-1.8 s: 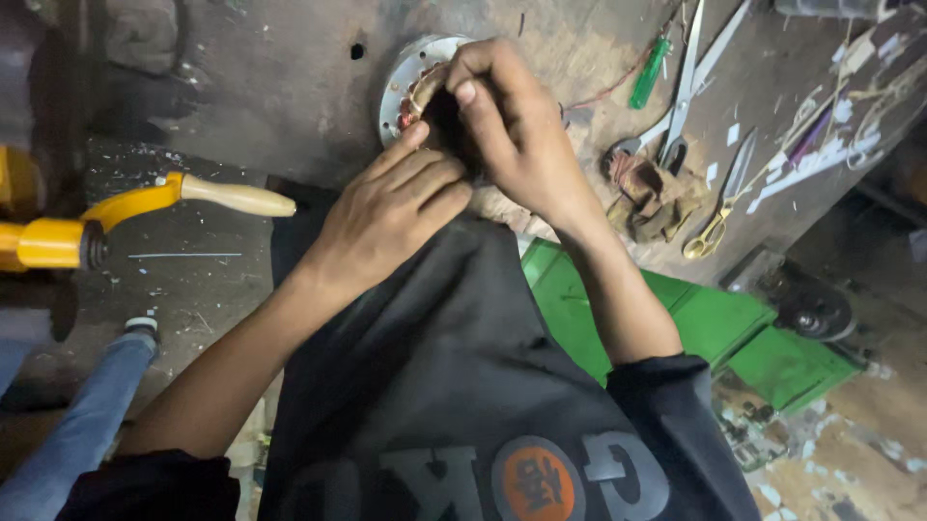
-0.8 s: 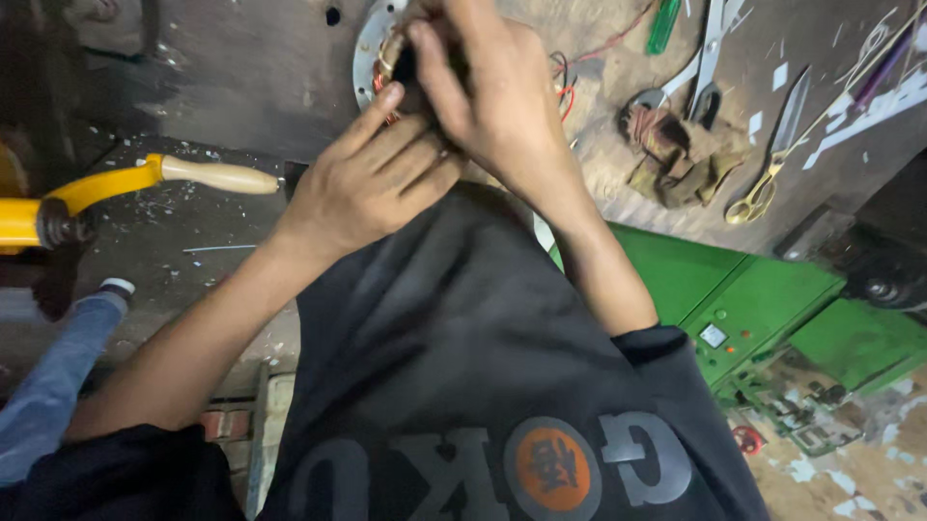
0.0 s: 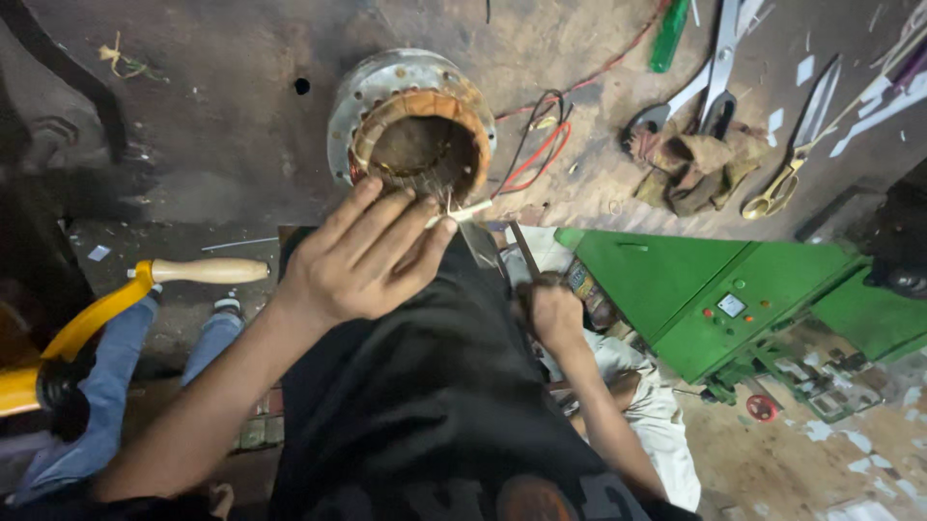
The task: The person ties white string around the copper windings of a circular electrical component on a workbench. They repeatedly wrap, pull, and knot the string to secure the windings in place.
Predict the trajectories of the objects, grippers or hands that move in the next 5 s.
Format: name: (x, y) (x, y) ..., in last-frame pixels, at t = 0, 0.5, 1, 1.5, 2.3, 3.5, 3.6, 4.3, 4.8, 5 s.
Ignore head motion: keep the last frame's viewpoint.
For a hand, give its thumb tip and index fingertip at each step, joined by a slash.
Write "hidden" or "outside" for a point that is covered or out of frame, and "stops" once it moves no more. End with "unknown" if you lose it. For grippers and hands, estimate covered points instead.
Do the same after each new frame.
white string: (450, 205) (487, 227) (462, 209) (497, 309) (504, 277) (447, 249) (448, 247) (450, 244) (445, 235) (435, 232)
left hand: (432, 234)/(441, 225) (426, 246)/(444, 225) (439, 241)/(457, 226) (474, 318)/(493, 289) (476, 325)/(494, 310) (476, 337)/(500, 306) (475, 341)/(498, 309) (476, 334)/(485, 309) (470, 335)/(476, 304) (462, 336)/(467, 300)
right hand: (518, 306)/(524, 306) (477, 253)/(490, 221) (469, 255)/(453, 253) (506, 325)/(507, 317) (680, 232)/(687, 224) (527, 251)/(507, 250) (500, 257)/(482, 255) (498, 266)/(496, 243) (501, 242)/(504, 221) (467, 224)/(472, 198)

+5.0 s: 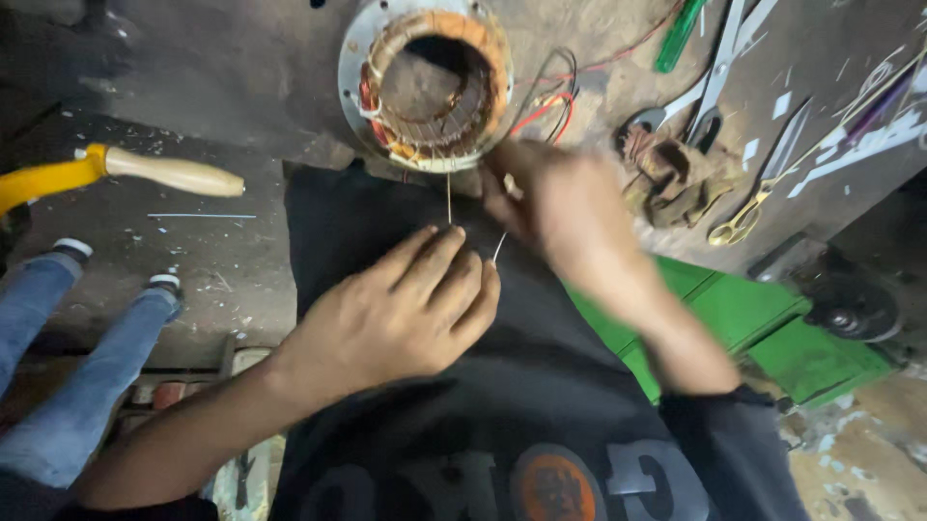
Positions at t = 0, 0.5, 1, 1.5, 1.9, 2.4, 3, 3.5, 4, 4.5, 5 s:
white string: (449, 200) (444, 203) (442, 203) (429, 203) (433, 200) (383, 138) hidden hidden (487, 199) (465, 197) (458, 223)
thin wire lacing needle: (407, 175) (424, 179) (442, 183) (462, 187) (440, 174) hidden hidden hidden hidden hidden hidden
left hand: (463, 307)/(478, 268) (452, 302)/(470, 262) (453, 293)/(468, 260) (449, 305)/(475, 265) (453, 293)/(483, 264) (485, 225)/(504, 206) (526, 222)/(547, 218) (519, 238)/(539, 230) (452, 204)/(461, 178) (444, 189)/(452, 174) (437, 186)/(446, 166)
right hand: (482, 198)/(494, 173) (483, 211)/(453, 135) (442, 115)/(438, 104) (502, 260)/(500, 231) (449, 246)/(441, 223) (472, 244)/(479, 232) (450, 233)/(472, 230) (469, 208)/(491, 200) (460, 217)/(471, 209) (462, 215)/(475, 209) (436, 197)/(464, 189)

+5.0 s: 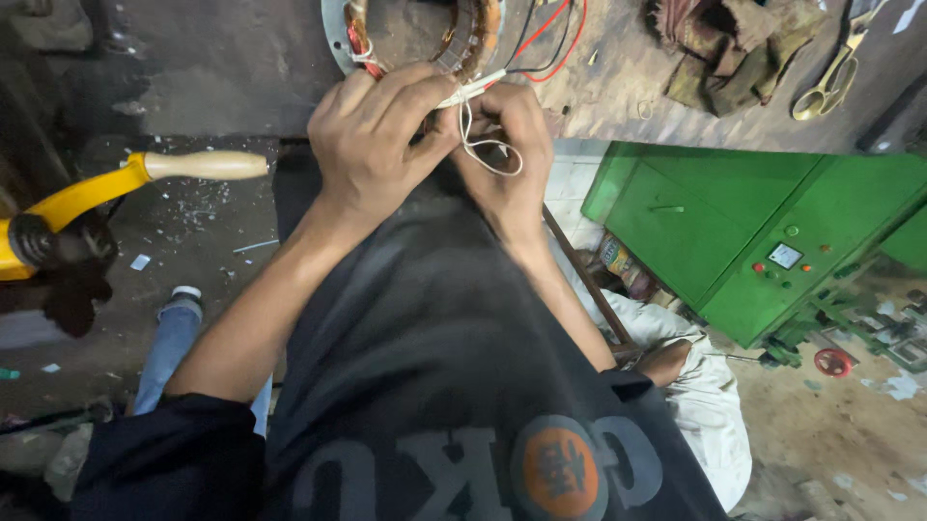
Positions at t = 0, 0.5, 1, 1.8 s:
white string: (484, 145) (475, 147) (480, 116) (470, 90)
right hand: (454, 125)/(478, 104) (489, 228)/(505, 217) (519, 170)/(527, 148) (475, 135)/(474, 98)

